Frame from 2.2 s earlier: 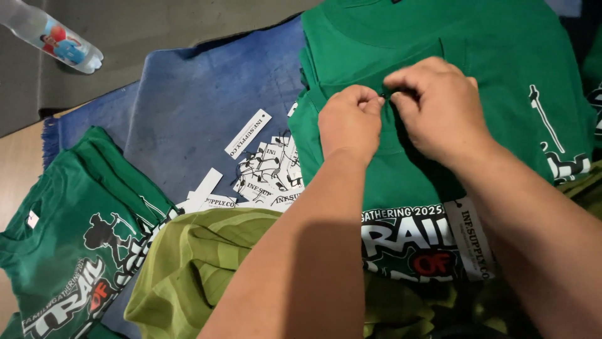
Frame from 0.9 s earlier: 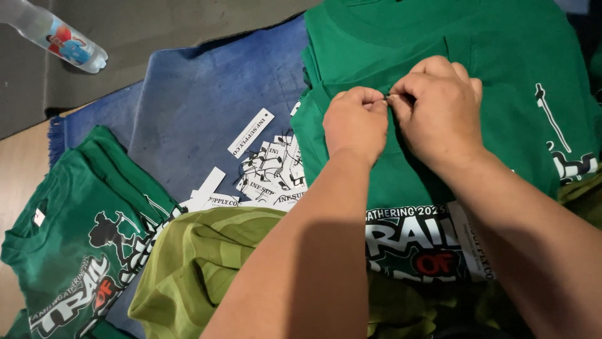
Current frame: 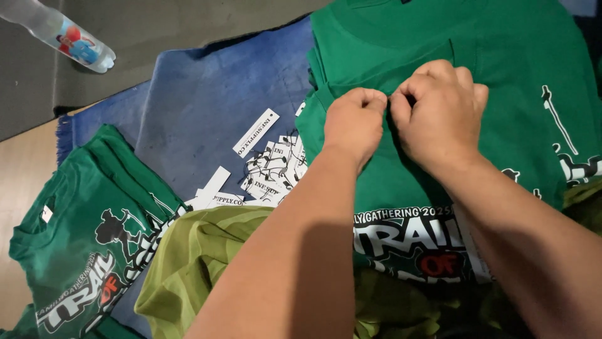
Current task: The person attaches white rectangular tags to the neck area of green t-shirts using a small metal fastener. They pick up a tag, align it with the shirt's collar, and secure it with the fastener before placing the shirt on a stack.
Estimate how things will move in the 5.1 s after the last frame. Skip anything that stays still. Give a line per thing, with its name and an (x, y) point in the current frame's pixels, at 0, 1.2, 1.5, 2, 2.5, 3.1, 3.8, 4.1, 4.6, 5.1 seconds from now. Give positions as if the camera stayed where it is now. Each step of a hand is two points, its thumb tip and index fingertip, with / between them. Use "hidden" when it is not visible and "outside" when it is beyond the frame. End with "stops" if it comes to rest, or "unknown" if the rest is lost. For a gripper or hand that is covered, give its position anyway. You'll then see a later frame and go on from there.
white rectangular tag with black string: (474, 245) (473, 244) (473, 245) (474, 244) (471, 237) (441, 154) (418, 128) (414, 124) (404, 129) (403, 104)
left hand: (377, 103)/(384, 107) (375, 95)/(380, 103) (379, 100)/(383, 108) (375, 96)/(381, 102) (363, 93)/(370, 89) (331, 135)/(339, 138) (352, 177)/(352, 166) (376, 177)/(380, 177) (395, 171)/(403, 174) (361, 156)/(366, 121)
right hand: (399, 96)/(404, 101) (399, 97)/(402, 100) (397, 98)/(398, 102) (401, 95)/(399, 97) (399, 93)/(399, 96) (459, 82)/(452, 77) (418, 135)/(430, 128) (419, 113)/(409, 131) (400, 123)/(404, 113) (404, 107)/(410, 105)

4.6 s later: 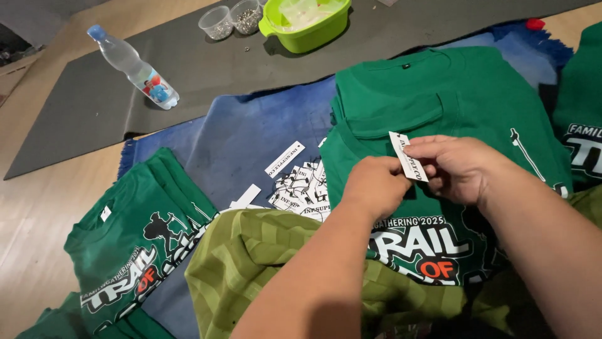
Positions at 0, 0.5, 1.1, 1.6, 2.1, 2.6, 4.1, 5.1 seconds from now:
white rectangular tag with black string: (408, 157) (408, 140) (411, 134) (416, 137) (407, 141) (408, 141) (410, 137) (404, 137)
left hand: (400, 184)/(407, 188) (373, 174)/(377, 148) (398, 173)/(390, 172) (408, 165)/(402, 163) (387, 153)/(383, 164) (411, 156)/(388, 170) (351, 138)/(349, 112) (331, 140)/(336, 143)
right hand: (405, 150)/(408, 144) (408, 139)/(412, 139) (417, 137)/(418, 136) (427, 148)/(418, 145) (424, 147)/(430, 154) (417, 151)/(427, 147) (464, 116)/(447, 77) (475, 139)/(479, 126)

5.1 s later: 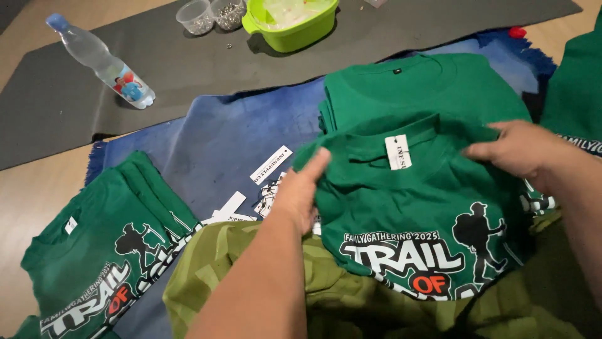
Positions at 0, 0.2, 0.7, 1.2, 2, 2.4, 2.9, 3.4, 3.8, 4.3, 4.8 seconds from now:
green printed t-shirt: (419, 215) (415, 216) (411, 216) (384, 223) (134, 222) (73, 244) (93, 253) (103, 254) (71, 268) (87, 257) (87, 257)
white rectangular tag with black string: (398, 152) (392, 153) (387, 152) (348, 154) (105, 182) (34, 208) (58, 221) stops
left hand: (323, 153)/(327, 155) (328, 194)/(329, 190) (332, 208)/(332, 204) (314, 189)/(323, 178) (61, 222)/(56, 204) outside (44, 314)/(16, 295) (64, 315)/(80, 300) (179, 224)/(166, 211) (274, 205)/(281, 203) (285, 204)/(289, 206)
right hand: (469, 156)/(471, 141) (470, 161)/(459, 149) (458, 188)/(464, 183) (419, 165)/(410, 159) (141, 180)/(133, 150) (69, 207)/(71, 172) (151, 224)/(151, 194) (191, 218)/(199, 213) (272, 209)/(270, 198) (297, 217)/(306, 211) (303, 196)/(300, 191)

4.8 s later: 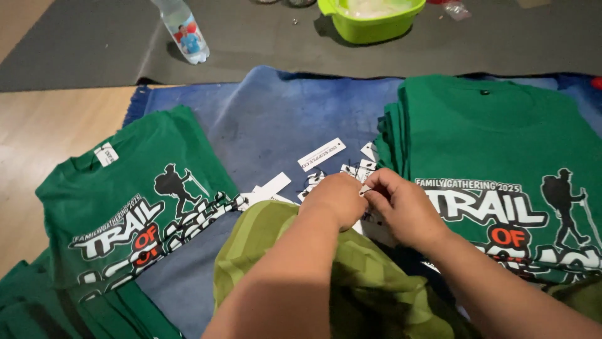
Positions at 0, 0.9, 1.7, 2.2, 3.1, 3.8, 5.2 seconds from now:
white rectangular tag with black string: (373, 218) (447, 218) (461, 229) (435, 230) (432, 251) (439, 245) (422, 240)
left hand: (354, 201)/(352, 204) (413, 209)/(409, 208) (416, 209)/(412, 216) (420, 216)/(419, 217) (425, 219)/(416, 224) (428, 214)/(419, 220) (415, 212)/(411, 218)
right hand: (370, 198)/(367, 192) (458, 218)/(453, 214) (470, 220)/(467, 218) (443, 227)/(441, 234) (433, 234)/(423, 213) (443, 208)/(422, 215) (496, 179)/(492, 195)

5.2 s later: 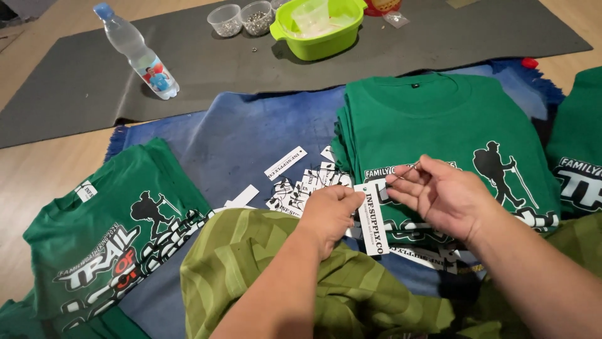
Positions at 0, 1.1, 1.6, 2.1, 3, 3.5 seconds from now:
white rectangular tag with black string: (372, 218) (357, 233) (363, 240) (352, 228) (359, 204) (364, 199)
left hand: (362, 195)/(361, 202) (363, 201)/(360, 196) (370, 213)/(371, 208) (358, 200)/(340, 181) (354, 202)/(363, 189) (359, 197)/(358, 191)
right hand: (423, 154)/(419, 168) (375, 206)/(371, 206) (373, 195)/(363, 192) (376, 200)/(374, 204) (374, 200)/(367, 202) (378, 203)/(375, 206)

